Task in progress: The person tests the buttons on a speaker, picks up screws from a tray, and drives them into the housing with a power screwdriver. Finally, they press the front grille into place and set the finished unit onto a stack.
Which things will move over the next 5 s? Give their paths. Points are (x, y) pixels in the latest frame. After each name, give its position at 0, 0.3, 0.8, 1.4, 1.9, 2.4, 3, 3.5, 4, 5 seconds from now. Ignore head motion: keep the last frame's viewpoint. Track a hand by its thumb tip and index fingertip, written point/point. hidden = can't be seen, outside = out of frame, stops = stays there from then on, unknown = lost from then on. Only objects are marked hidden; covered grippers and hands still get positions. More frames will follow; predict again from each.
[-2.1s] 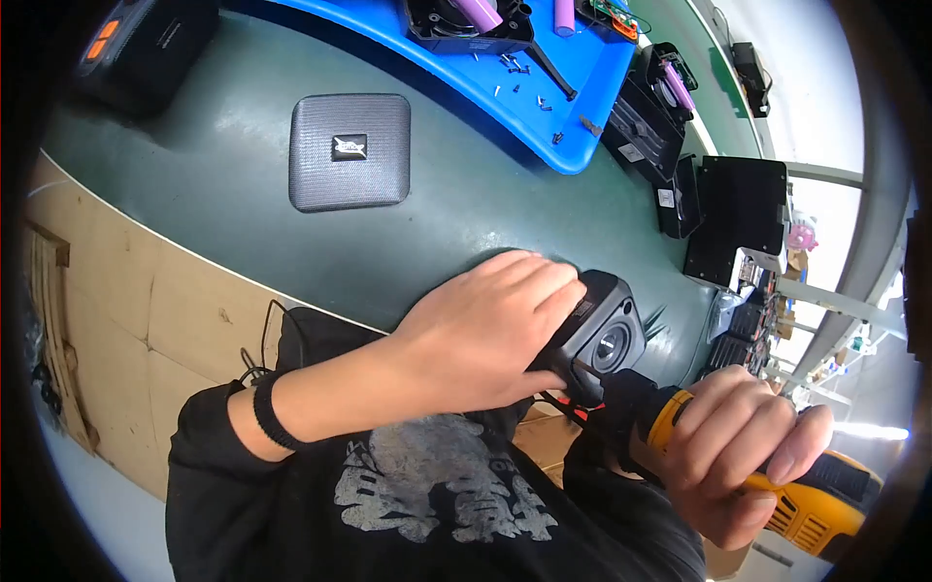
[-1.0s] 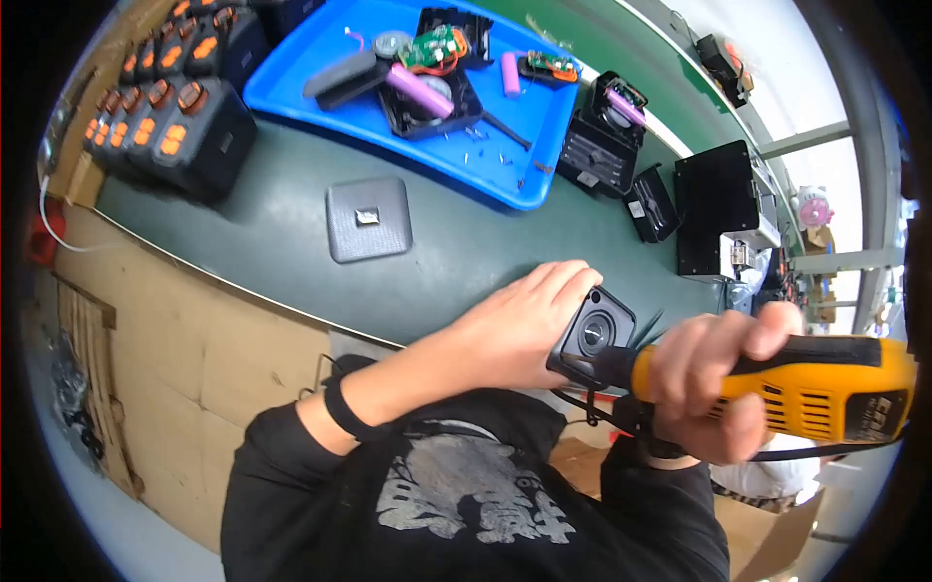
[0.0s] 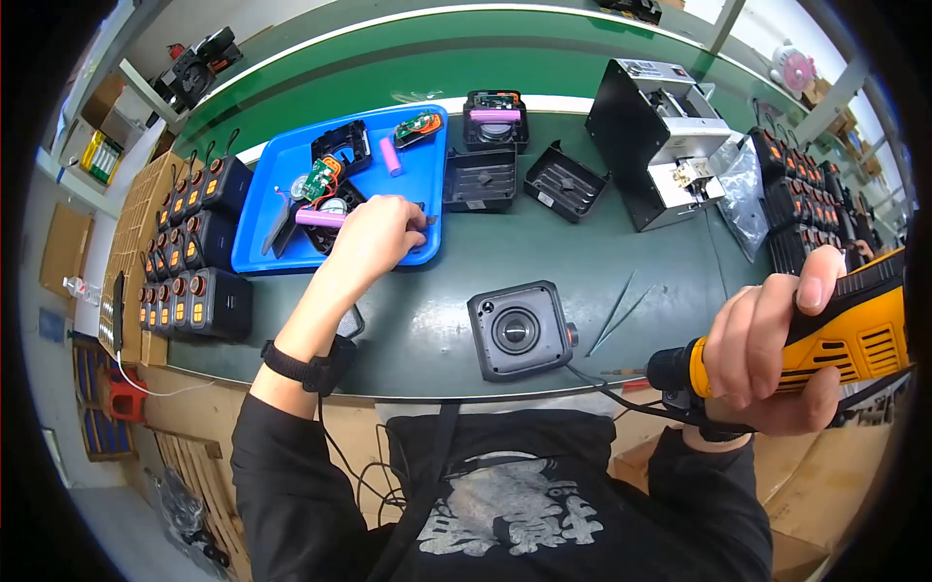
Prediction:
yellow power screwdriver: (786, 342) (789, 342) (798, 356) (744, 369) (627, 402) (606, 398) (475, 280) (443, 265) (408, 285) (410, 291)
small screw: hidden hidden hidden (449, 333) (495, 390) (486, 388) (386, 340) hidden hidden hidden
left hand: (417, 239)/(417, 223) (415, 241)/(414, 234) (408, 233)/(407, 228) (442, 332)/(441, 316) (486, 397)/(479, 369) (478, 395)/(472, 374) (506, 369)/(463, 282) (499, 358)/(462, 285) (503, 343)/(459, 275) (502, 343)/(462, 280)
right hand: (815, 387)/(814, 272) (807, 393)/(807, 274) (832, 405)/(799, 267) (838, 408)/(804, 240) (773, 502)/(757, 254) (759, 509)/(724, 249) (513, 234)/(426, 114) (441, 216)/(408, 145) (398, 276)/(394, 208) (400, 293)/(407, 242)

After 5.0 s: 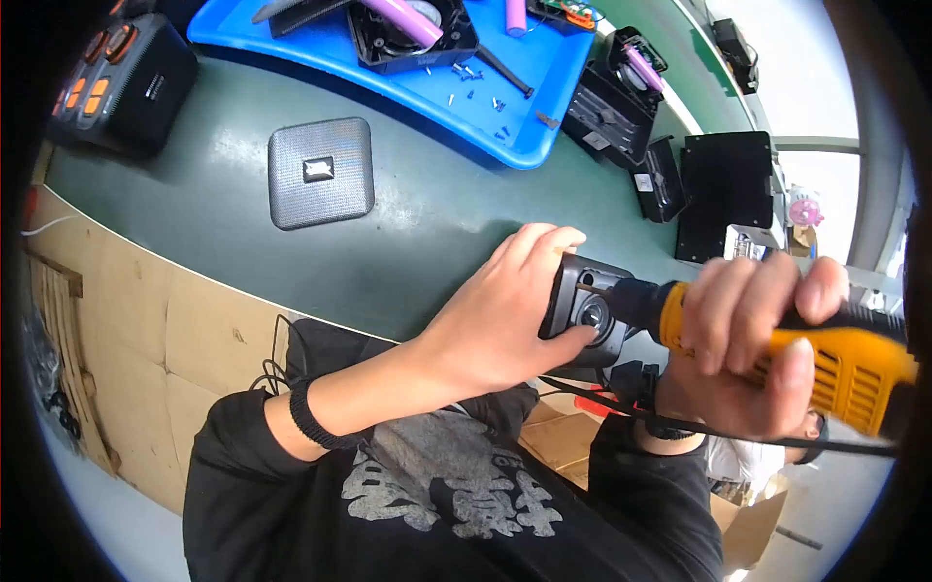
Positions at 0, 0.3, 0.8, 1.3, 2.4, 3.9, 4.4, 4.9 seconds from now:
black speaker with orange buttons: (587, 313) (582, 310) (578, 308) (570, 289) (562, 386) (553, 366) (539, 357) (538, 358)
yellow power screwdriver: (765, 342) (821, 374) (839, 326) (855, 281) stops
left hand: (576, 328)/(578, 233) (579, 327)/(589, 239) (544, 358)/(608, 255) (590, 383)/(566, 237) (539, 378)/(612, 488) (561, 434)/(581, 320) (539, 409)/(546, 360) (533, 400)/(542, 364)
right hand: (800, 369)/(810, 297) (855, 369)/(862, 285) (851, 323)/(858, 282) (815, 426)/(829, 395) (573, 452)/(644, 344) (556, 407)/(622, 370) (552, 404)/(601, 376) (555, 405)/(600, 375)

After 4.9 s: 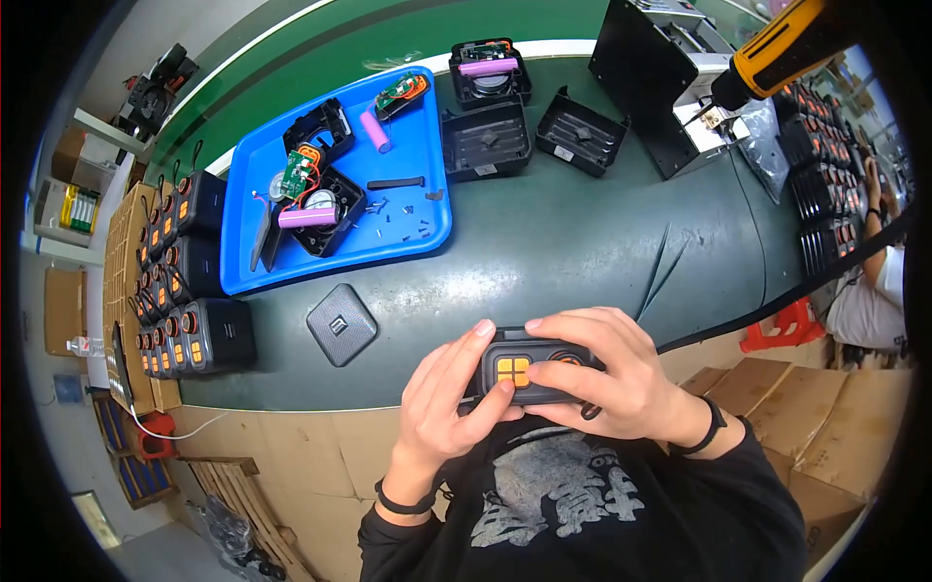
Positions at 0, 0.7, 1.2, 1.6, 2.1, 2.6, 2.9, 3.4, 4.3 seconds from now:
left hand: (529, 406)/(508, 377) (530, 409)/(491, 375) (528, 411)/(489, 344) (524, 409)/(494, 333) stops
right hand: (537, 404)/(529, 370) (543, 397)/(519, 379) (544, 388)/(521, 380) (541, 383)/(512, 381) (533, 388)/(512, 383) (530, 392)/(516, 386) (535, 390)/(518, 386) (531, 396)/(525, 381) (532, 393)/(520, 366)

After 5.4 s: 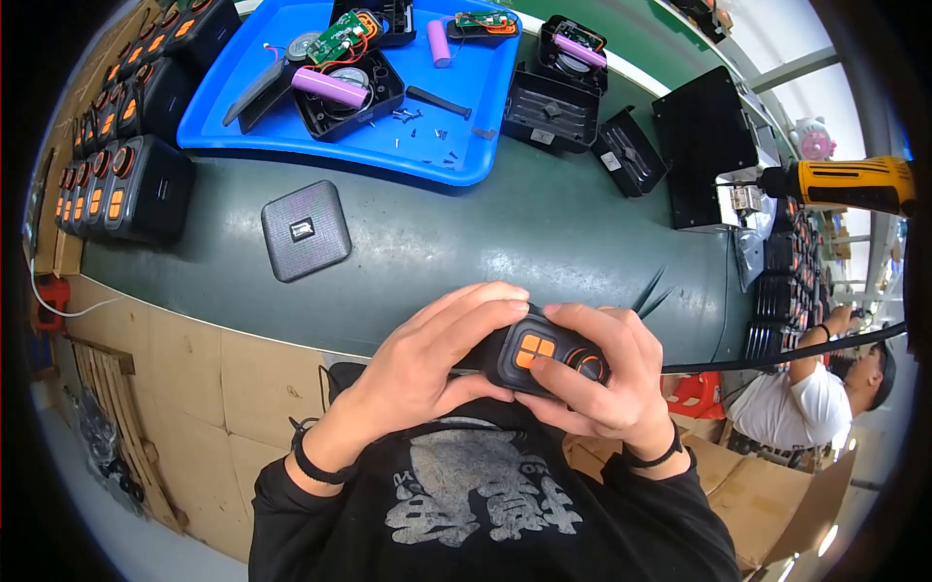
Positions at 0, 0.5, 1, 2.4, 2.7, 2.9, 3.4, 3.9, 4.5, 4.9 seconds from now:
left hand: (510, 394)/(519, 307) (511, 396)/(521, 304) (511, 397)/(521, 307) (509, 396)/(520, 305) (510, 397)/(521, 306) (509, 396)/(520, 305) (512, 379)/(536, 358) (507, 377)/(525, 358) (500, 363)/(526, 355) (497, 365)/(517, 344)
right hand: (529, 380)/(534, 365) (529, 383)/(535, 366) (528, 381)/(536, 368) (523, 391)/(533, 364) (529, 381)/(535, 371) (530, 380)/(535, 372) (528, 386)/(557, 355) (532, 391)/(569, 349) stops

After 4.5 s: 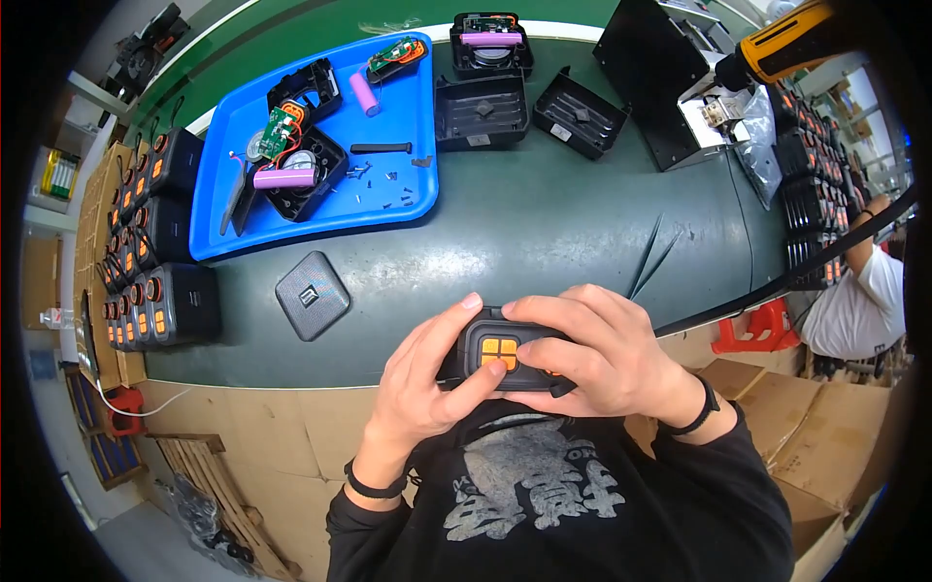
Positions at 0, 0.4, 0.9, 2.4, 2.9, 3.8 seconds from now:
left hand: (495, 365)/(504, 355) (493, 366)/(492, 346) (503, 383)/(497, 353) (504, 388)/(467, 317) (505, 388)/(465, 314) unknown
right hand: (523, 385)/(520, 342) (525, 385)/(518, 343) (525, 384)/(512, 347) (516, 377)/(507, 367) stops

